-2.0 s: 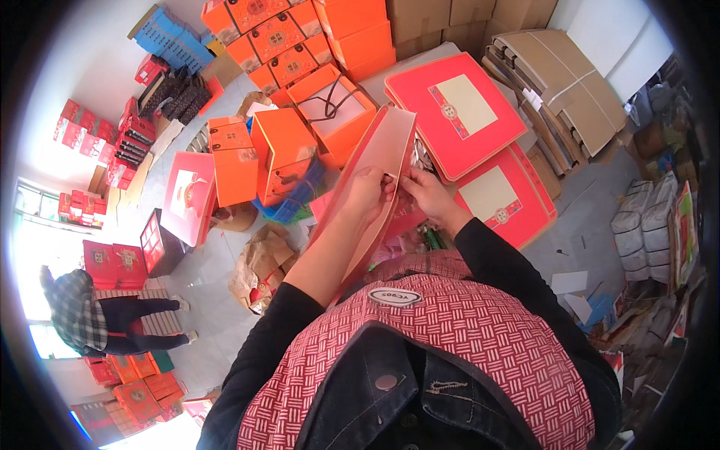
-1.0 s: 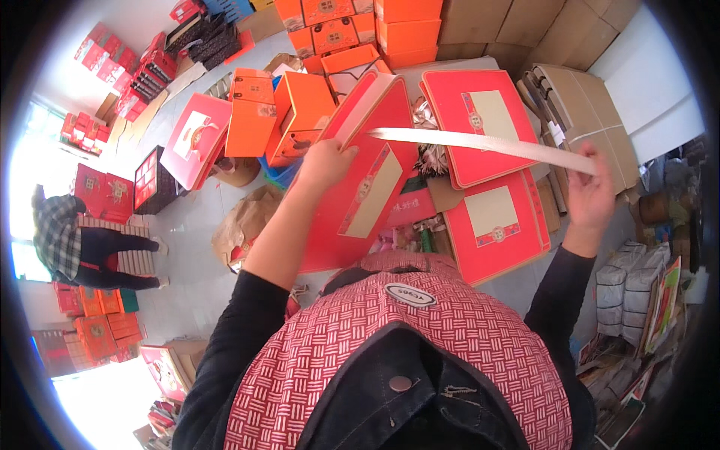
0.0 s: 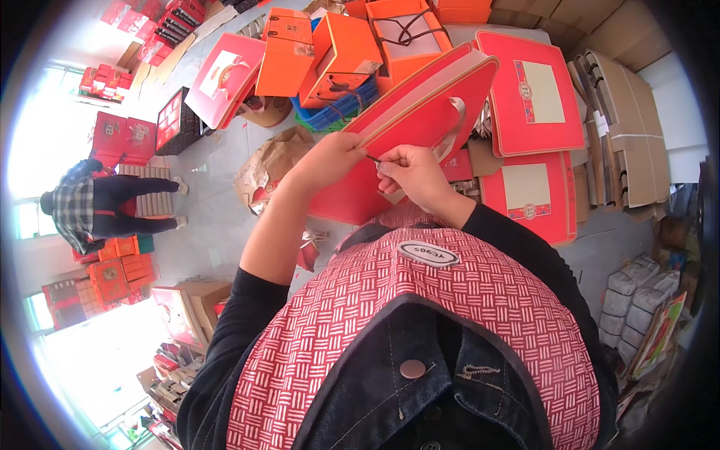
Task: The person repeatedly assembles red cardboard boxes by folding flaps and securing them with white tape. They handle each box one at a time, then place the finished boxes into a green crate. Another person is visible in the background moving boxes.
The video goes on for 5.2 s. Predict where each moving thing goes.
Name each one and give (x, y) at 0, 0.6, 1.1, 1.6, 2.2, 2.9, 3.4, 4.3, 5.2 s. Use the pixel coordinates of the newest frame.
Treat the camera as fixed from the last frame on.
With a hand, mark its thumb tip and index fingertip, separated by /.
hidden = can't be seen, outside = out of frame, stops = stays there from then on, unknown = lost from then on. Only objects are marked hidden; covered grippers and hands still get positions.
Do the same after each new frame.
red cardboard gift bag: (394, 135) (395, 132) (394, 129) (399, 131) (405, 132) (407, 137) (433, 162) (417, 141) (395, 122)
champagne ribbon handle: (448, 137) (450, 134) (446, 133) (448, 135) (450, 137) (439, 157) (477, 171) (501, 241) (310, 107)
left hand: (363, 153)/(361, 155) (370, 146)/(368, 148) (369, 146)/(367, 149) (373, 152)/(377, 151) (375, 147)/(384, 151) (390, 164)/(402, 171) (425, 202)/(411, 181) (324, 169)/(343, 145) (352, 135)/(350, 112)
right hand: (382, 162)/(381, 166) (385, 158)/(389, 160) (382, 159)/(389, 161) (386, 162)/(391, 163) (392, 160)/(400, 160) (408, 190)/(408, 202) (438, 204)/(445, 223) (568, 224)/(558, 205) (481, 122)/(480, 119)

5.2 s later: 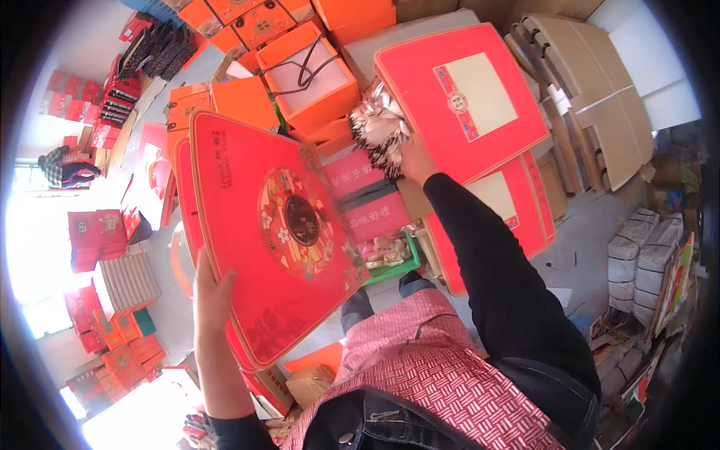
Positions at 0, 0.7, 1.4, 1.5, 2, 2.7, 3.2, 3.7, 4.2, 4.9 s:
red cardboard gift bag: (270, 231) (279, 240) (237, 274) (239, 287) (230, 286) (234, 278) (237, 277) (239, 273) (252, 273) (250, 263)
champagne ribbon handle: (178, 259) hidden hidden hidden (191, 281) hidden hidden hidden hidden hidden
champagne ribbon handle: hidden hidden (231, 300) (242, 319) (248, 296) (258, 264) (268, 338) (244, 314) (266, 296) (260, 291)
left hand: (227, 268)/(219, 241) (258, 283)/(247, 257) (234, 279)/(198, 250) (240, 279)/(199, 252) (222, 274)/(229, 254) (218, 292)/(228, 263) (223, 291)/(230, 269) (232, 288)/(208, 256) (245, 296)/(253, 289) (250, 300)/(254, 292)
right hand: (404, 155)/(403, 150) (402, 147)/(401, 147) (247, 296)/(256, 294) (250, 301)/(259, 297) (245, 296)/(215, 285) (241, 309)/(219, 297) (239, 308)/(242, 304) (257, 301)/(238, 300) (260, 297)/(253, 288) (252, 296)/(263, 292)

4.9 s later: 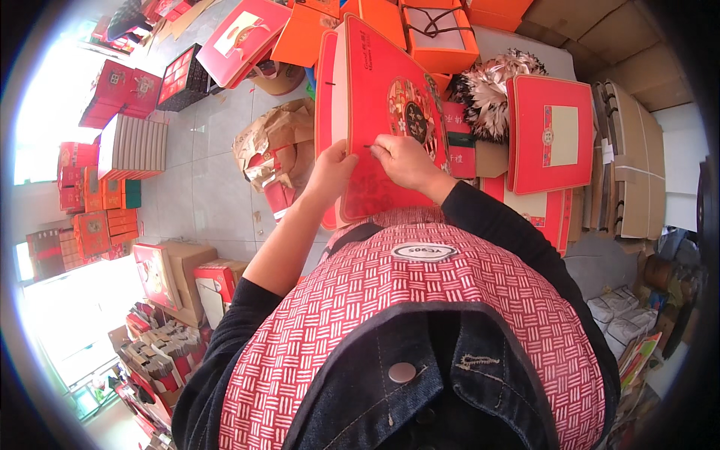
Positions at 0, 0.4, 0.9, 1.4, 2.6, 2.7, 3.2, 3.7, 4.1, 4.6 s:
red cardboard gift bag: (377, 124) (378, 123) (378, 113) (372, 107) (399, 113) (399, 110) (400, 111) (395, 121) (395, 115) (397, 102)
champagne ribbon handle: hidden hidden hidden (316, 121) (352, 110) (353, 112) (359, 121) hidden hidden hidden
champagne ribbon handle: (380, 148) (374, 149) hidden hidden hidden hidden hidden (422, 203) (523, 154) (437, 142)
left hand: (354, 157)/(360, 153) (355, 158)/(354, 156) (364, 161)/(364, 153) (371, 155)/(370, 153) (403, 157)/(407, 165) (406, 159)/(412, 170) (428, 148)/(414, 143) (410, 138)/(411, 131) (392, 121)/(377, 115) (389, 93)/(390, 73)
right hand: (373, 149)/(379, 152) (370, 149)/(377, 152) (379, 147)/(382, 152) (381, 150)/(393, 157) (411, 157)/(410, 168) (414, 152)/(414, 168) (409, 159)/(402, 165) (436, 211)/(446, 206) (625, 137)/(624, 157) (503, 84)/(498, 83)

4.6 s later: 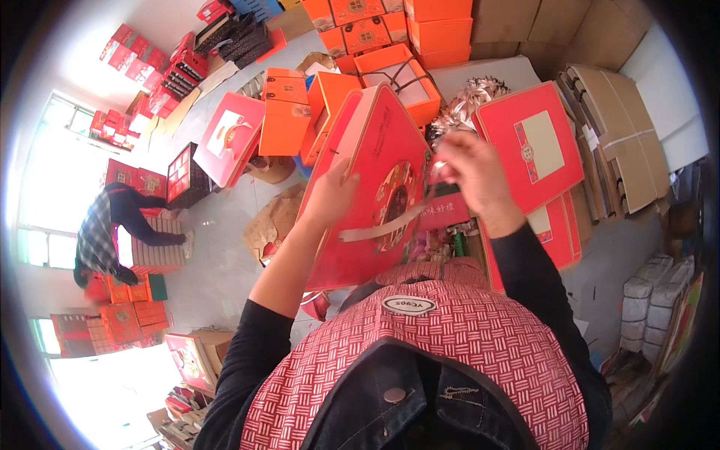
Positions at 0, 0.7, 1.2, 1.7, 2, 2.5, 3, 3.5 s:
red cardboard gift bag: (366, 186) (373, 181) (373, 189) (378, 193) (380, 198) (380, 197) (377, 193) (385, 201)
champagne ribbon handle: (399, 219) (397, 211) (398, 221) (396, 226) (395, 231) (398, 230) (423, 219) (420, 234)
left hand: (356, 181)/(353, 161) (369, 162)/(374, 137) (375, 171)/(384, 150) (381, 167)/(385, 154) (380, 174)/(386, 163) (379, 157)/(389, 162) (413, 164)/(424, 169) (436, 188)/(430, 179)
right hand: (444, 145)/(440, 145) (396, 150)/(399, 151) (398, 158)/(403, 158) (396, 166)/(401, 167) (396, 173)/(398, 173) (398, 170)/(397, 175) (429, 157)/(426, 176) (433, 156)/(439, 171)

